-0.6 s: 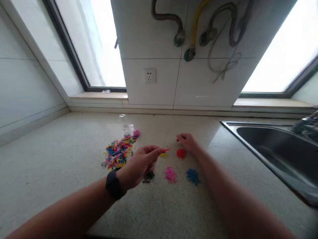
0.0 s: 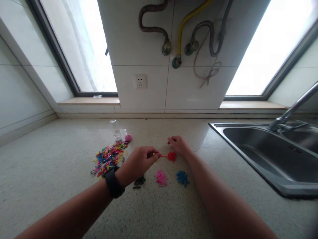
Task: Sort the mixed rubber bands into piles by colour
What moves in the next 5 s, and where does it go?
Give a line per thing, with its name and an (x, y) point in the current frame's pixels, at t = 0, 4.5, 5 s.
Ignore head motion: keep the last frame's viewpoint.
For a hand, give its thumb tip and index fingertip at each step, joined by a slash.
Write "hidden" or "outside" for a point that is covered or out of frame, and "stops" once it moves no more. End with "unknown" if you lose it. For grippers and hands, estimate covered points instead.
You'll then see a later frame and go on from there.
red rubber band: hidden (123, 147) (163, 145)
right hand: (168, 139)/(168, 144) (125, 148)/(124, 148) (166, 148)/(164, 145)

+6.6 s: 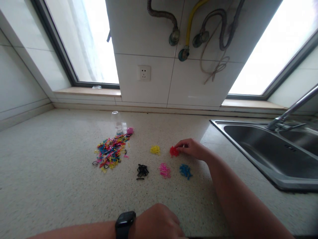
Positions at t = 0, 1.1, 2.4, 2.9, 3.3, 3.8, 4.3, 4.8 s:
yellow rubber band: hidden hidden hidden (140, 130) (154, 139) (152, 149) (152, 149) hidden
left hand: outside (171, 212)/(177, 211) (121, 137)/(117, 138) (138, 132)/(137, 136) (150, 140)/(149, 147) (151, 149)/(149, 150) (150, 149)/(150, 150) (167, 182)/(169, 181)
right hand: (177, 149)/(174, 148) (179, 137)/(177, 140) stops

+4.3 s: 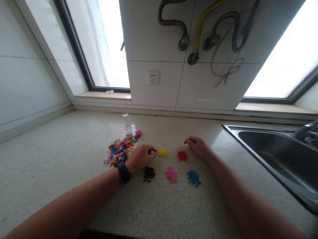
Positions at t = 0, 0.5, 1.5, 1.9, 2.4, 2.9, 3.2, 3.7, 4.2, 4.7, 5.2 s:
black rubber band: (133, 153) (133, 153) (133, 153) (134, 153) (136, 154) (164, 148) (168, 146) (163, 154) (149, 178) hidden hidden
left hand: (157, 152)/(157, 153) (174, 187)/(176, 187) outside outside outside outside outside outside outside outside outside
right hand: (186, 141)/(184, 144) (187, 140)/(185, 144) (153, 148)/(153, 149) (134, 151)/(134, 151) (140, 152)/(139, 153) (166, 149)/(168, 152) (171, 147)/(172, 150) (167, 155)/(169, 157) (154, 181)/(155, 180) (165, 160)/(167, 164) (183, 139)/(182, 144)

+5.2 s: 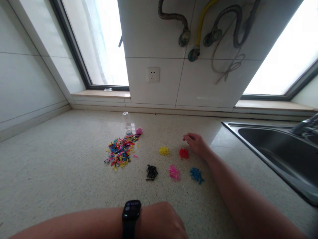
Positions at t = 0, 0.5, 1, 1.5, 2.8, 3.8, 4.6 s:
pink rubber band: (135, 157) (135, 157) (135, 157) (136, 157) (174, 154) (179, 176) hidden
left hand: outside (185, 236)/(184, 234) (140, 149)/(139, 148) (137, 157)/(134, 155) (173, 157)/(170, 161) (175, 182)/(172, 185) outside

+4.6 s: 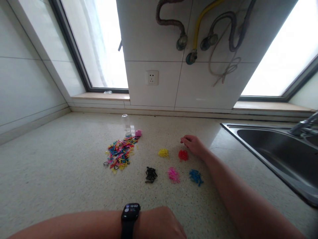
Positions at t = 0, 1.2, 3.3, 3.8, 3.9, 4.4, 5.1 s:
yellow rubber band: hidden (133, 152) (166, 154) hidden hidden hidden hidden
right hand: (182, 139)/(181, 144) (134, 154)/(136, 153) (171, 155)/(170, 156) (182, 140)/(181, 143) stops

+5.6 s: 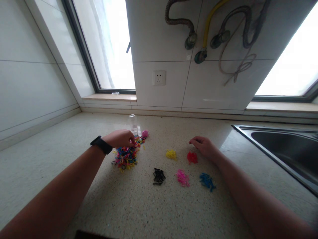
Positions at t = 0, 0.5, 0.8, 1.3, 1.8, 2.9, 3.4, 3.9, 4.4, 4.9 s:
pink rubber band: hidden hidden hidden (144, 142) (143, 145) (165, 143) (183, 169) (180, 179) hidden hidden
left hand: (135, 144)/(131, 143) (135, 145)/(134, 145) (137, 145)/(134, 145) (142, 146)/(138, 145) (143, 147)/(139, 147) (165, 144)/(163, 148) (183, 170)/(180, 171) (180, 184)/(174, 184) outside outside

